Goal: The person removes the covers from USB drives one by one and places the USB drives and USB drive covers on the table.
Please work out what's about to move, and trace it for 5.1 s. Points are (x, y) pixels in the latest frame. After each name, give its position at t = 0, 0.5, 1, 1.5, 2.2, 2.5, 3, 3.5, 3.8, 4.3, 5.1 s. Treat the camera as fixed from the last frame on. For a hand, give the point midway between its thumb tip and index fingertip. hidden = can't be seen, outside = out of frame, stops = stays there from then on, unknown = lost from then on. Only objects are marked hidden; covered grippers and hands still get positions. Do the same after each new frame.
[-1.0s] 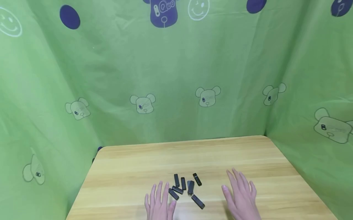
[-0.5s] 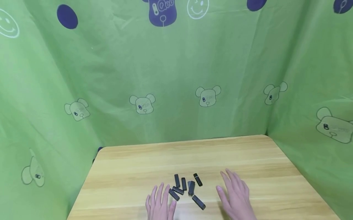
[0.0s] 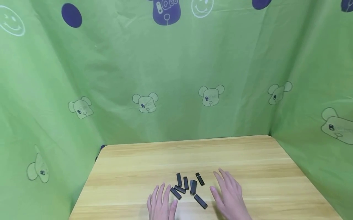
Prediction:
black USB drive: (202, 203) (202, 203) (202, 203) (202, 202) (202, 201) (204, 194) (202, 178) (196, 177) (193, 179) (191, 181) (189, 183)
small black USB cap: (196, 197) (196, 197) (196, 197) (196, 196) (197, 198) (199, 190) (196, 173) (190, 172) (187, 174) stops
left hand: (181, 191) (186, 192) (182, 191) (182, 191) (183, 193) (185, 192) (190, 182) (195, 175) (195, 175) (195, 176) (197, 177)
right hand: (220, 178) (210, 190) (208, 199) (211, 206) (214, 204) (215, 198) (214, 179) (209, 179) (206, 181) (203, 183) (197, 185)

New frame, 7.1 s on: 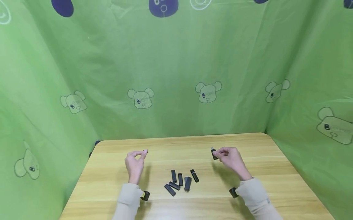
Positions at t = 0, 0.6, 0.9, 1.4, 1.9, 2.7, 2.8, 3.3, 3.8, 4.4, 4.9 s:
black USB drive: (215, 154) (224, 149) (226, 151) stops
right hand: (222, 153) (232, 148) (234, 150) (235, 152) (235, 141) (219, 152) (217, 154) (217, 165) (219, 170) (227, 168) (226, 160)

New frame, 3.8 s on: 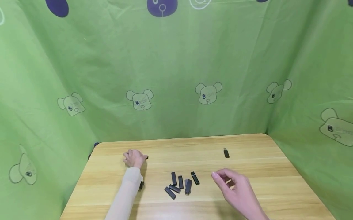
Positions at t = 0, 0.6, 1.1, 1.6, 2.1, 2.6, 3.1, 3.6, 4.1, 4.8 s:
left hand: (154, 157) (151, 150) (158, 152) (165, 165) (170, 174) (170, 177) stops
right hand: (220, 174) (229, 171) (227, 164) (221, 165) (214, 165) (206, 168) (205, 171) (204, 174) (205, 178) (205, 177)

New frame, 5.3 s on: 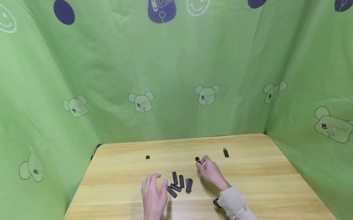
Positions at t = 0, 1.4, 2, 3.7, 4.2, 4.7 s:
black USB drive with silver band: (200, 163) (192, 164) (185, 171) (179, 178) (186, 187) (197, 163)
small black USB cap: (197, 159) (190, 157) (182, 163) (175, 171) (142, 159) (149, 163)
left hand: (173, 177) (179, 169) (185, 169) (185, 171) (153, 159) (161, 164)
right hand: (206, 164) (199, 166) (192, 173) (188, 182) (195, 189) (205, 166)

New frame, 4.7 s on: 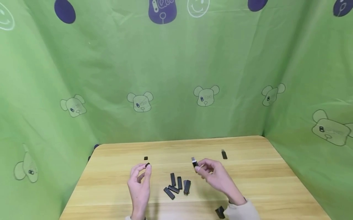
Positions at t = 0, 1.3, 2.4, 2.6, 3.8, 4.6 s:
black USB drive with silver band: (195, 164) (217, 147) (220, 155) stops
small black USB cap: (147, 164) (153, 169) (154, 169) (153, 169) (153, 158) (153, 155)
left hand: (159, 165) (163, 170) (164, 170) (164, 170) (162, 157) (161, 153)
right hand: (204, 168) (226, 152) (230, 159) (230, 161) (222, 158) (213, 171)

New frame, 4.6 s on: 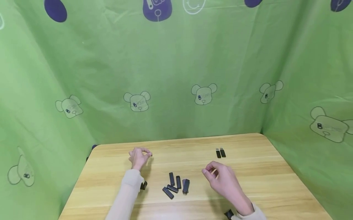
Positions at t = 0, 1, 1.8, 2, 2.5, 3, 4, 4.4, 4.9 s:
left hand: (160, 153) (158, 154) (154, 150) (149, 148) (149, 156) (151, 165) (157, 175) (157, 175) (163, 176)
right hand: (211, 171) (209, 178) (210, 177) (211, 177) (208, 171) (204, 171) (195, 183) (194, 185) (194, 187)

